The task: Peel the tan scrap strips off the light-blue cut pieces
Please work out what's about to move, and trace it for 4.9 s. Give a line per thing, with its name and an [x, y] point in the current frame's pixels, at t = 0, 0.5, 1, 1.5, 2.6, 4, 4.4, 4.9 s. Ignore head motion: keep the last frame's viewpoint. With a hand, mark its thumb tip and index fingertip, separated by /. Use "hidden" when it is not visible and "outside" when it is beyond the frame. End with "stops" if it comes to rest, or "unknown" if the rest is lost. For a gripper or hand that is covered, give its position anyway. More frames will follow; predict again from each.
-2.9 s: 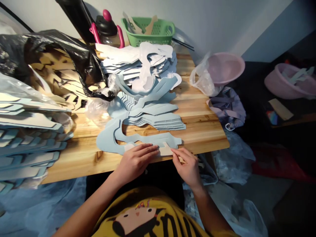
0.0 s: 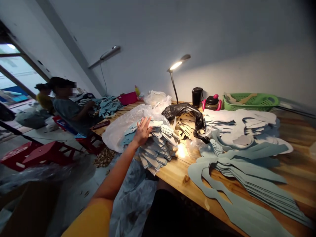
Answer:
white adhesive strip: hidden hidden hidden [184, 120] [200, 117] [215, 148] [239, 180] [242, 176]
tan backing paper: hidden hidden hidden hidden hidden hidden [249, 189] [278, 200]
left hand: [152, 127]/[152, 118] [197, 126]/[197, 125] [186, 131]/[186, 134] [193, 125]/[191, 121] [191, 120]/[193, 118] [238, 181]/[256, 179] [238, 183]/[247, 184] [217, 169]/[215, 168]

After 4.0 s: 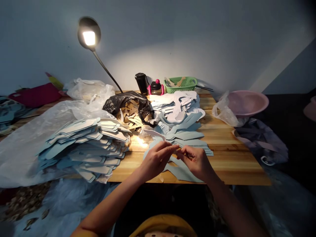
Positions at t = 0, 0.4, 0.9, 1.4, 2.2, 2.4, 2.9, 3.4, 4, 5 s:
white adhesive strip: [153, 134] [172, 154] [174, 149] [185, 164] [185, 175] [185, 175] [184, 175] [183, 175] [196, 178] [193, 177]
tan backing paper: hidden [178, 157] [194, 155] [212, 183] hidden hidden hidden hidden [229, 181] hidden
left hand: [172, 155]/[181, 148] [171, 156]/[175, 155] [156, 152]/[155, 152] [164, 156]/[162, 158] [165, 165]/[164, 168] [165, 165]/[164, 168] [164, 165]/[163, 168] [162, 166]/[163, 165] [189, 179]/[191, 177] [188, 186]/[192, 178]
right hand: [176, 156]/[178, 160] [175, 154]/[182, 157] [192, 148]/[197, 143] [201, 166]/[203, 173] [198, 176]/[203, 183] [197, 175]/[203, 183] [197, 176]/[204, 183] [196, 175]/[203, 183] [216, 178]/[225, 188] [204, 184]/[197, 172]

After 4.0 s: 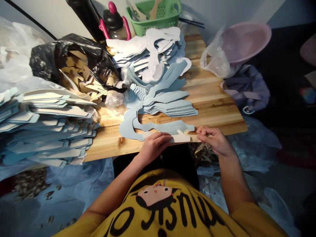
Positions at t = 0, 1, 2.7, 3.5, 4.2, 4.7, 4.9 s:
white adhesive strip: [178, 138] [175, 137] outside stops
white adhesive strip: hidden hidden hidden [125, 128] [146, 142] [150, 170] [164, 144]
tan backing paper: hidden hidden hidden hidden hidden [157, 150] [159, 134]
left hand: [170, 141]/[173, 139] [170, 147]/[174, 139] [76, 68]/[74, 66] [125, 153]/[133, 151] [138, 151]/[146, 143] [151, 156]/[153, 156] [140, 145]/[137, 145]
right hand: [197, 136]/[205, 142] [185, 142]/[179, 133] unknown

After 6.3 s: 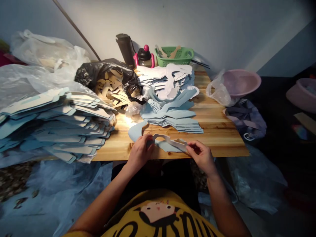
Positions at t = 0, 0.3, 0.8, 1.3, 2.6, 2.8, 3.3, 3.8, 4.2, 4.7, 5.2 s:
white adhesive strip: [172, 142] [167, 147] [168, 146] [167, 148] [169, 159] [170, 157] [173, 146] [170, 147] stops
tan backing paper: [189, 153] [179, 157] [180, 156] [174, 139] [174, 156] [181, 158] [186, 153] hidden hidden hidden hidden
left hand: [152, 144]/[153, 139] [148, 143]/[146, 145] [149, 141]/[148, 144] [151, 160]/[150, 160] [148, 159]/[147, 160] [146, 151]/[144, 153] [152, 143]/[150, 146] [150, 141]/[148, 145] stops
right hand: [186, 147]/[186, 147] [185, 146]/[187, 144] [185, 147]/[184, 145] [192, 149]/[180, 137] [176, 178]/[179, 157] [179, 163]/[177, 158] [183, 145]/[183, 145] [181, 144]/[182, 146] stops

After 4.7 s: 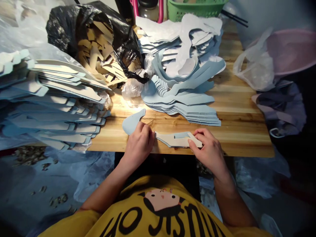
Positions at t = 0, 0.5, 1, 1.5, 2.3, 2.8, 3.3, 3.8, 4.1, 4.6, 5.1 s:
white adhesive strip: [177, 141] [176, 141] [175, 141] [178, 142] [182, 136] [189, 140] [174, 129] [176, 131] [179, 131] [189, 140] [188, 141]
tan backing paper: hidden hidden hidden hidden [203, 135] [245, 144] [196, 139] [192, 141] [190, 139] [228, 155] [210, 147]
left hand: [153, 132]/[150, 136] [152, 132]/[150, 136] [152, 133]/[150, 136] [163, 145]/[164, 140] [174, 142]/[175, 138] [177, 145]/[182, 142] [172, 139]/[175, 137] [172, 141]/[178, 139] [172, 141]/[179, 140] [177, 145]/[182, 138] [178, 147]/[184, 143]
right hand: [191, 139]/[192, 141] [190, 139]/[191, 140] [190, 140]/[190, 142] [188, 141]/[191, 141] [206, 129]/[205, 134] [242, 131]/[244, 132] [189, 133]/[185, 130] [186, 133]/[181, 129] [188, 131]/[182, 131] [212, 148]/[215, 154] [201, 141]/[198, 141]

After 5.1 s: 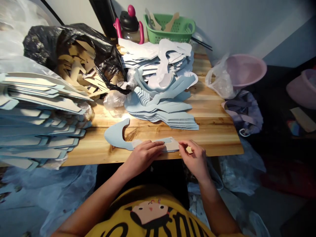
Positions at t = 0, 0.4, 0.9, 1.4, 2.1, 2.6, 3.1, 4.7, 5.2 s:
light-blue curved cut piece: [137, 144] [137, 144] [137, 144] [137, 144] [137, 144] [137, 144] [137, 144] outside outside
white adhesive strip: [170, 146] [169, 147] [166, 149] [165, 151] [165, 150] [166, 150] [173, 151] outside outside
tan backing paper: [189, 150] [187, 154] [191, 158] [193, 164] [186, 163] [182, 166] [182, 166] hidden hidden
left hand: [161, 153]/[166, 148] [161, 154]/[167, 149] [160, 153]/[160, 144] [154, 152]/[158, 145] [153, 157]/[159, 151] [157, 157]/[160, 153] [166, 158]/[174, 150] outside [90, 107]/[100, 106]
right hand: [182, 145]/[179, 145] [181, 148]/[176, 145] [182, 152]/[176, 147] [181, 155]/[177, 153] [182, 156]/[174, 150] [182, 154]/[174, 149] [186, 157]/[177, 150] unknown

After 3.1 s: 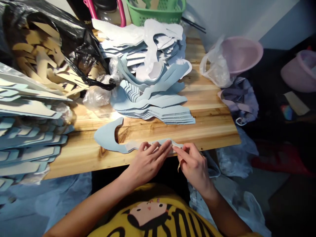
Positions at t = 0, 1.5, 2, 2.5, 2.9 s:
light-blue curved cut piece: [136, 145] outside outside stops
white adhesive strip: [169, 149] outside outside stops
white adhesive strip: hidden hidden [50, 87] [23, 74] [91, 118]
stack of light-blue cut pieces: [156, 113] [156, 113] [156, 113] [145, 109] [157, 128]
left hand: [162, 158]/[170, 149] outside [65, 110]/[78, 107] [27, 99]/[46, 94] [75, 157]/[87, 149]

